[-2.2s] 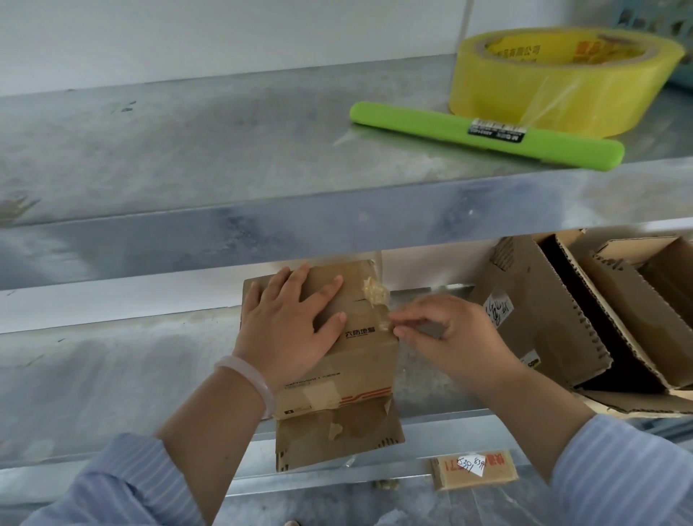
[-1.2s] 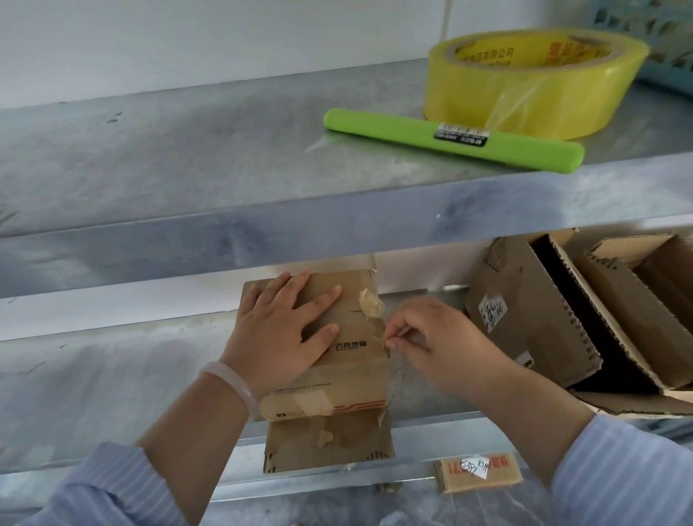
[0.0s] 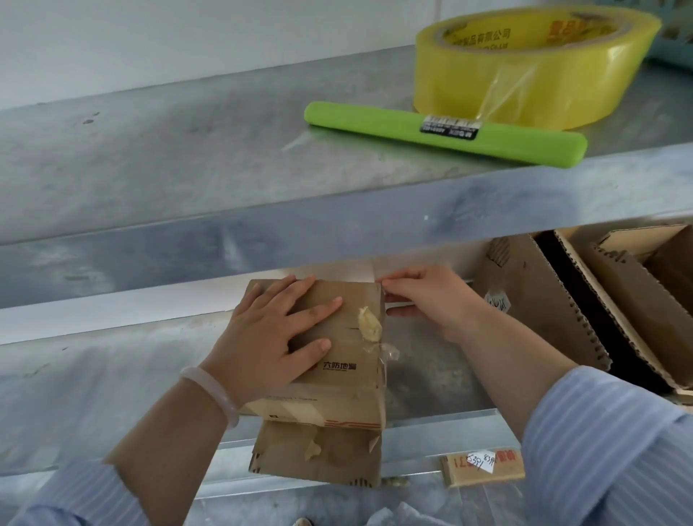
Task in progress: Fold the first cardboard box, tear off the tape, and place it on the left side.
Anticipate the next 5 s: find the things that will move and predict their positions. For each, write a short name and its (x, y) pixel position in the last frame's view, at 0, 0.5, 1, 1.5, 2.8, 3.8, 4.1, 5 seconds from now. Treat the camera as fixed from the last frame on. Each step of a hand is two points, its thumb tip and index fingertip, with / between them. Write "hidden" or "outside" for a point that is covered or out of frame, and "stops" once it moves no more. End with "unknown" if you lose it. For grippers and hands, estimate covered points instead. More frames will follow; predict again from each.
small brown cardboard box: (314, 377) (305, 383) (304, 384) (304, 383) (302, 385) (304, 388) (305, 388) (307, 382)
crumpled strip of packing tape: (369, 324) (359, 348) (358, 349) (359, 350) (360, 349) (363, 348) (366, 347) (368, 335)
left hand: (326, 335)/(341, 296) (335, 334)/(341, 292) (336, 335)/(343, 293) (337, 337)/(344, 293) (337, 336)/(345, 293) (341, 337)/(342, 290) (341, 335)/(343, 287) (346, 325)/(343, 282)
right hand: (383, 283)/(377, 284) (387, 309)/(381, 306) (387, 303)/(378, 304) (383, 291)/(384, 278) (376, 296)/(371, 286) (378, 296)/(374, 294) (383, 292)/(382, 300) (383, 310)/(371, 297)

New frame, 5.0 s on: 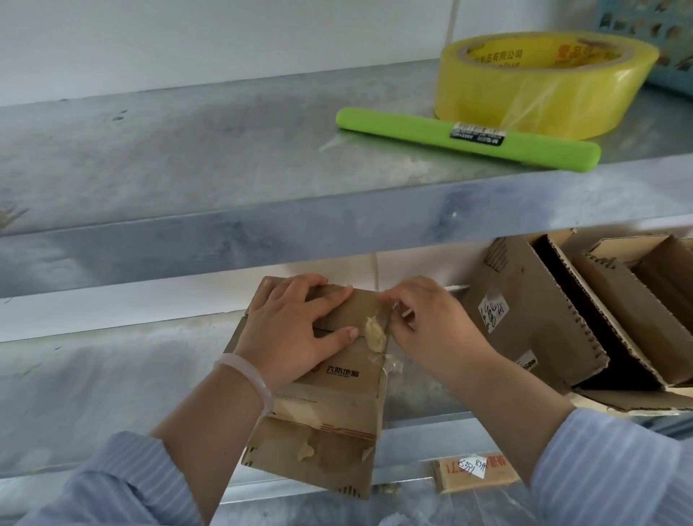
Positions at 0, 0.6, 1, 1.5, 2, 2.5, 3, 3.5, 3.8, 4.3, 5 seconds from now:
left hand: (355, 324)/(350, 283) (356, 325)/(352, 283) (357, 326)/(349, 283) (357, 324)/(349, 281) (357, 324)/(349, 282) (357, 325)/(349, 283) (357, 324)/(348, 280) (357, 323)/(349, 281) (357, 324)/(349, 282) (356, 327)/(352, 285) (396, 342)/(377, 320)
right hand: (389, 310)/(377, 298) (386, 308)/(387, 304) (384, 314)/(380, 304) (388, 314)/(389, 312) (382, 320)/(373, 314) (390, 313)/(382, 315) (391, 335)/(389, 326) (392, 345)/(387, 334) (385, 354)/(392, 346) (383, 329)/(381, 331) (377, 323)/(380, 326)

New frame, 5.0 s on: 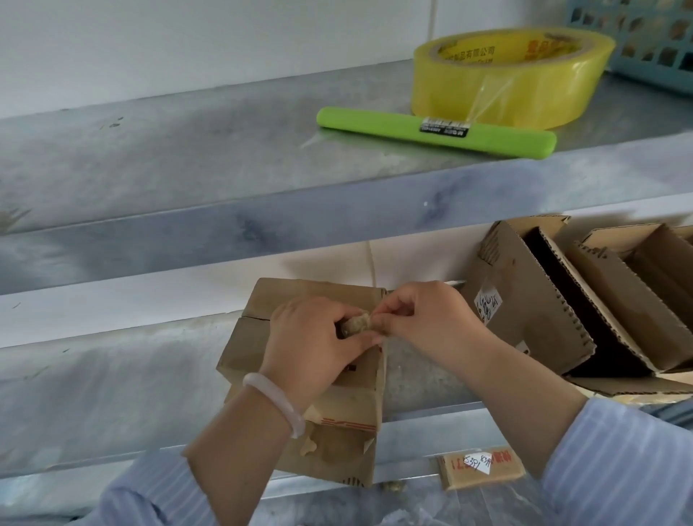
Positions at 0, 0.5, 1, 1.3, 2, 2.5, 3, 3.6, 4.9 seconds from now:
crumpled strip of packing tape: (357, 324) (373, 327) (374, 324) (370, 322) (372, 322) (377, 322) (374, 318) (373, 323) (367, 324)
left hand: (388, 333)/(370, 313) (367, 317)/(364, 326) (372, 315)/(367, 327) (375, 315)/(370, 325) (378, 315)/(372, 324) (377, 317)/(369, 322) (383, 319)/(392, 292) (374, 321)/(368, 326) (375, 343)/(376, 316)
right hand: (370, 317)/(373, 319) (398, 344)/(384, 328) (379, 354)/(386, 346) (381, 360)/(386, 348) (386, 351)/(381, 357) (410, 315)/(405, 325) (399, 306)/(397, 311) (391, 312)/(388, 316) (391, 332)/(362, 330)

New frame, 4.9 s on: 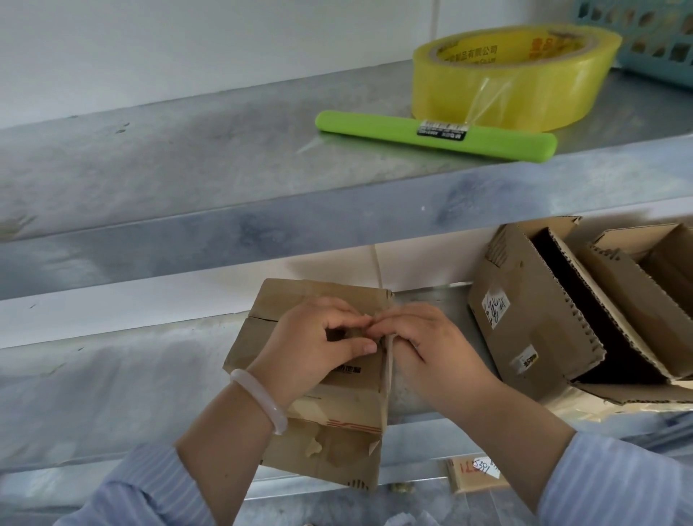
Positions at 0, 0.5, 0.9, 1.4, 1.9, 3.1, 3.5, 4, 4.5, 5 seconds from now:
crumpled strip of packing tape: (370, 326) (370, 324) (310, 299) (278, 308) (308, 326) (431, 337) (438, 334) hidden hidden hidden
left hand: (378, 345)/(379, 318) (362, 322)/(368, 318) (301, 303)/(305, 297) (269, 315)/(276, 307) (314, 334)/(307, 313) (282, 330)/(290, 307) (279, 328)/(288, 304) (239, 312)/(243, 296) (227, 347)/(236, 330) (218, 358)/(246, 340)
right hand: (394, 335)/(365, 332) (356, 373)/(368, 291) (357, 370)/(360, 298) (359, 364)/(348, 319) (329, 344)/(327, 305) (441, 334)/(441, 340) (436, 338)/(444, 340) (388, 328)/(390, 318) (391, 321)/(378, 314) (381, 326)/(367, 322)

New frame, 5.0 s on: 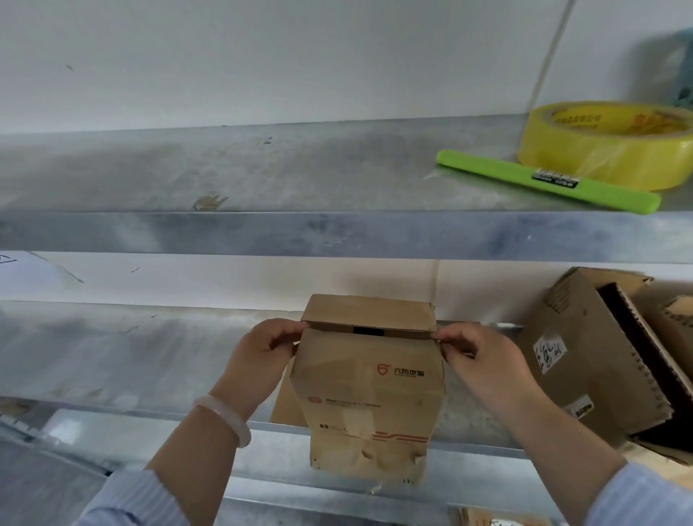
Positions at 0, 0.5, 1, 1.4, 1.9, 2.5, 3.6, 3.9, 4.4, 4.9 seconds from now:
small brown cardboard box: (366, 385) (366, 382) (368, 380) (368, 369) (353, 364) (356, 395) (341, 393) (337, 394) (336, 397) (351, 419)
left hand: (288, 343)/(317, 331) (299, 340)/(317, 325) (370, 359)/(331, 314) (318, 326)/(323, 287) (236, 391)/(260, 326) (317, 409)/(297, 359) (307, 395)/(298, 337) (307, 401)/(299, 340) (297, 391)/(287, 336) (309, 422)/(300, 376)
right hand: (438, 345)/(428, 338) (428, 352)/(413, 346) (366, 362)/(406, 316) (404, 334)/(402, 287) (474, 341)/(452, 301) (384, 423)/(413, 334) (395, 298)/(386, 321) (375, 284)/(372, 312) (404, 300)/(423, 306) (348, 437)/(352, 377)

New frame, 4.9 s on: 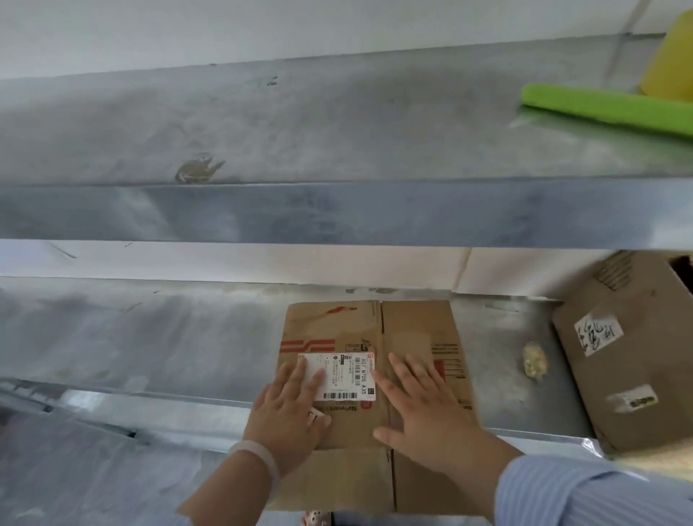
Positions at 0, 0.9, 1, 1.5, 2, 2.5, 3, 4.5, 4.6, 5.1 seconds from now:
small brown cardboard box: (374, 403) (379, 380) (379, 381) (374, 378) (369, 384) (370, 384) (370, 384) (143, 430) (88, 431) outside
left hand: (329, 406)/(317, 358) (361, 380)/(352, 336) (362, 377)/(354, 337) (347, 373)/(341, 328) (328, 384)/(333, 361) (347, 387)/(344, 356) (346, 378)/(343, 331) (80, 422)/(57, 380) (24, 423)/(4, 381) outside
right hand: (372, 424)/(374, 360) (374, 380)/(379, 337) (375, 375)/(380, 337) (396, 363)/(416, 320) (380, 392)/(398, 352) (374, 376)/(391, 338) (382, 369)/(401, 327) (191, 414)/(221, 349) (135, 418)/(165, 352) (22, 371)/(61, 323)

